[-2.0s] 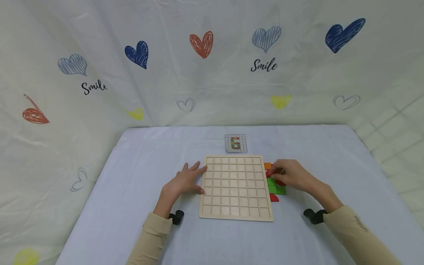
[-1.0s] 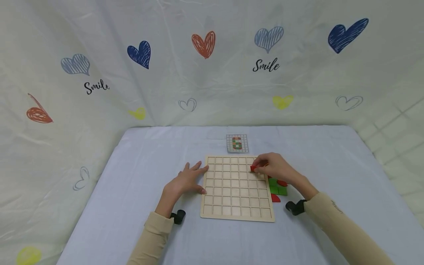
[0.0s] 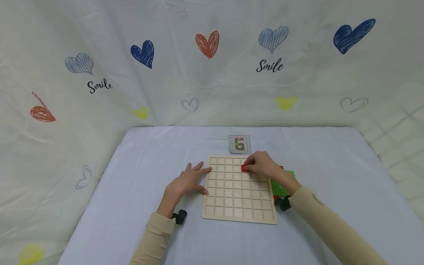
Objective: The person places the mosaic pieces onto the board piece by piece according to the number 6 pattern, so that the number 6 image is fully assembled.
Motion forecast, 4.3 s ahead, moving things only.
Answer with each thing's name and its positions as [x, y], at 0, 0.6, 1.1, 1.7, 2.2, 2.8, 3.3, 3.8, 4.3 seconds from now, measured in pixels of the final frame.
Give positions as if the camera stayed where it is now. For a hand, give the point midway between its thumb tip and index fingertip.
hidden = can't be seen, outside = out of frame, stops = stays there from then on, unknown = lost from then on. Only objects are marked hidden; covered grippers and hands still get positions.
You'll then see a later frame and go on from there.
orange square tile: hidden hidden hidden [271, 168] [271, 167] [272, 166] [269, 167] [259, 166] [247, 167]
right hand: [251, 167] [252, 167] [272, 169] [277, 168] [274, 168] [276, 167] [275, 167] [266, 167] [254, 168]

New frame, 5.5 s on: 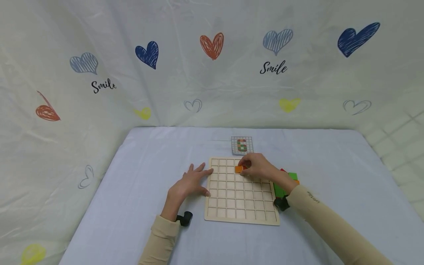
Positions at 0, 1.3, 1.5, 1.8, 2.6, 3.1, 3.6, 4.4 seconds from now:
red quarter-circle tile: [276, 179] [276, 179] [276, 179] [276, 179] [276, 178] [275, 175] [266, 170] [251, 169]
right hand: [245, 171] [276, 174] [281, 176] [282, 178] [282, 180] [279, 178] [270, 172] [254, 170]

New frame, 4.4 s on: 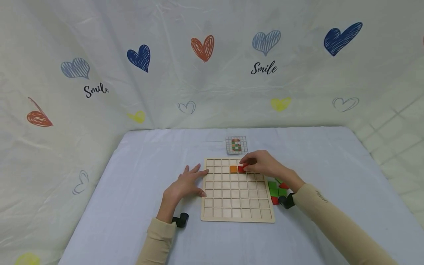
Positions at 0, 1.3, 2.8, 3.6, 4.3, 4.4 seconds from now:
red quarter-circle tile: [245, 168] [226, 171] stops
right hand: [248, 168] [229, 169] [245, 171] [269, 167] [280, 164] [282, 164]

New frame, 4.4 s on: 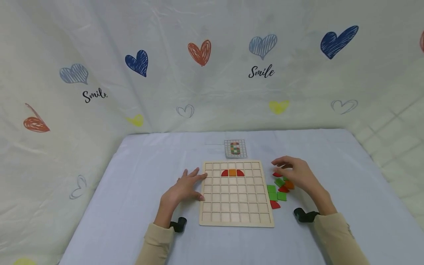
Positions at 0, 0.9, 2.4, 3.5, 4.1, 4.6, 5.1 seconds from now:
green square tile: hidden [288, 177] [287, 177] [279, 175] [274, 172] [268, 172] [258, 173]
right hand: [280, 167] [290, 175] [291, 178] [284, 176] [280, 173] [275, 173] [265, 174]

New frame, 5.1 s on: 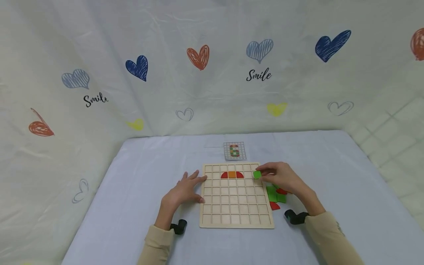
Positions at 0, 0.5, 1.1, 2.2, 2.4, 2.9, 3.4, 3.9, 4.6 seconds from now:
green square tile: [257, 174] [249, 176] [241, 176] [224, 181] stops
right hand: [264, 175] [256, 176] [247, 178] [229, 183] [229, 184] [230, 183] [243, 179] [259, 176] [280, 180]

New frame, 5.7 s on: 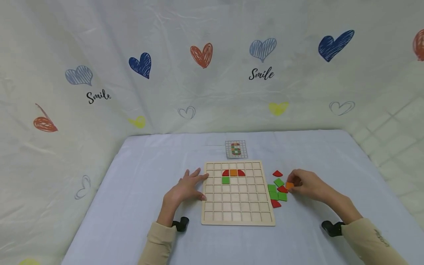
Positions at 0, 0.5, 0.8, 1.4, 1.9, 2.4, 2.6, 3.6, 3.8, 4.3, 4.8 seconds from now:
orange square tile: [290, 185] [289, 186] [289, 185] [284, 184] [274, 183] [264, 182] [261, 183] [239, 185] [237, 186] [230, 188] [226, 188]
right hand: [295, 188] [292, 188] [293, 187] [289, 185] [279, 185] [271, 184] [267, 184] [245, 187] [243, 188] [236, 190] [232, 190]

